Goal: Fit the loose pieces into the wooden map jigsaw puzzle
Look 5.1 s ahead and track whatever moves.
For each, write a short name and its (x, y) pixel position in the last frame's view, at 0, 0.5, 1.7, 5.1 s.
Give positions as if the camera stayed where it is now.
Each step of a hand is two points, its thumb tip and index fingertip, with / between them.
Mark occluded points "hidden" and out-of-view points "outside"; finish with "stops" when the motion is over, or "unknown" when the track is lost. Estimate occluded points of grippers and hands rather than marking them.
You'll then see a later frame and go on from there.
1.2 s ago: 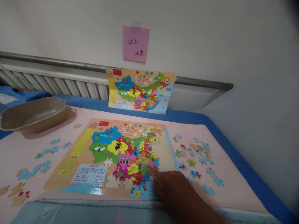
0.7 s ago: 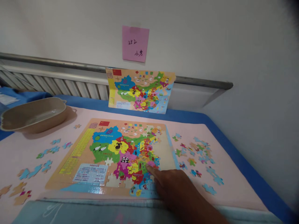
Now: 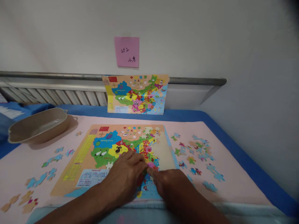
left hand: (136, 180)/(148, 167) (141, 174)/(150, 166) (144, 176)/(148, 169) unknown
right hand: (158, 179)/(149, 172) (158, 176)/(150, 169) (160, 175)/(153, 170) (162, 159)/(161, 161)

